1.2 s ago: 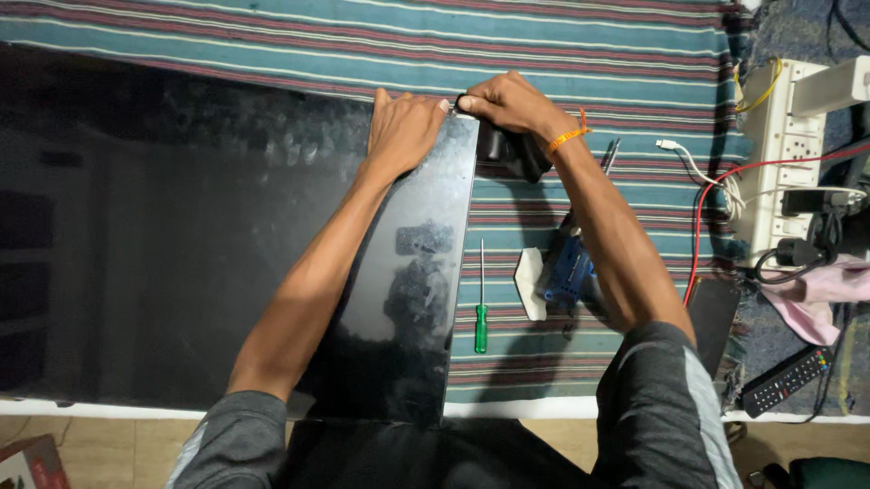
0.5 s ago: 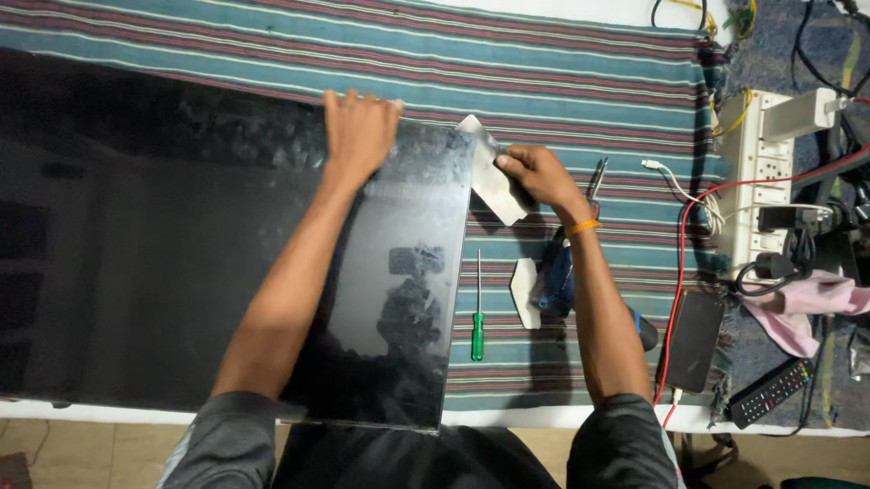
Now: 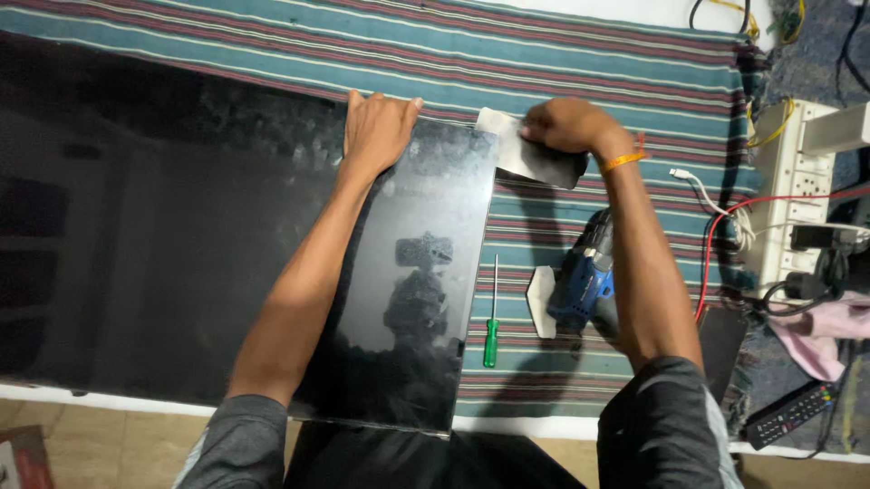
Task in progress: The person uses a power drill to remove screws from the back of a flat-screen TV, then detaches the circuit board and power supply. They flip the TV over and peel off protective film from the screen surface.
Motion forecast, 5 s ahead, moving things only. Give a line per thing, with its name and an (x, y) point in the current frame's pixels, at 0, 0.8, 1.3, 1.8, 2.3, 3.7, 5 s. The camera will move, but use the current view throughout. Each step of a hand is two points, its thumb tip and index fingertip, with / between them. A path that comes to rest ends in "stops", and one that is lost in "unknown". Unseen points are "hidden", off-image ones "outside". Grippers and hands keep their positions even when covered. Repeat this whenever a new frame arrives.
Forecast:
thin glossy grey plastic sheet: (533, 149) (514, 147) (511, 165) (472, 404) (453, 481) (315, 461) (161, 417)
long narrow green circuit board: hidden hidden hidden hidden hidden (122, 427) (89, 449)
left hand: (422, 100)/(405, 118) (426, 102)/(408, 122) (427, 99)/(410, 115) (369, 206)/(369, 194) (243, 339)/(251, 330) (163, 426)/(187, 418) outside
right hand: (514, 126)/(520, 127) (472, 110)/(477, 120) (509, 122)/(521, 142) (476, 363)/(482, 375) (468, 459)/(462, 454) (325, 442)/(328, 434) (163, 407)/(168, 402)

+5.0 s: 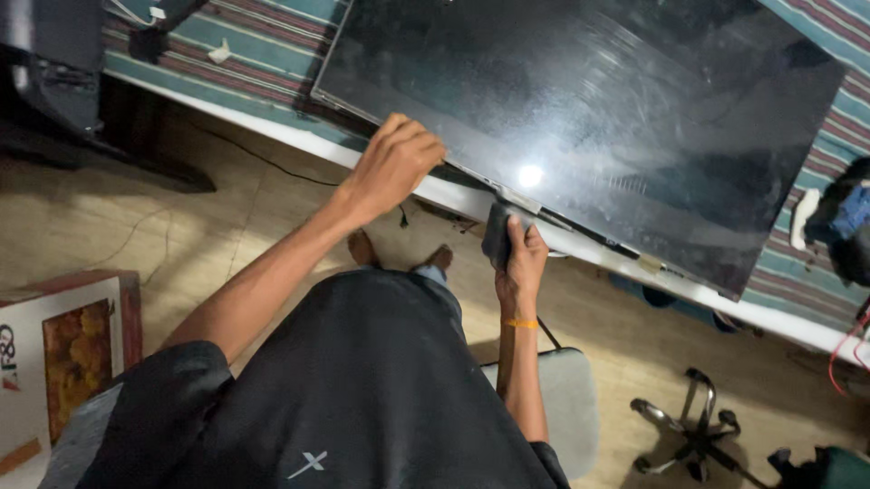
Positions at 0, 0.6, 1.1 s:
thin glossy grey plastic sheet: (503, 228) (371, 138) (363, 156)
right hand: (514, 218)/(509, 217) (383, 164)/(383, 154) (363, 150)/(365, 141)

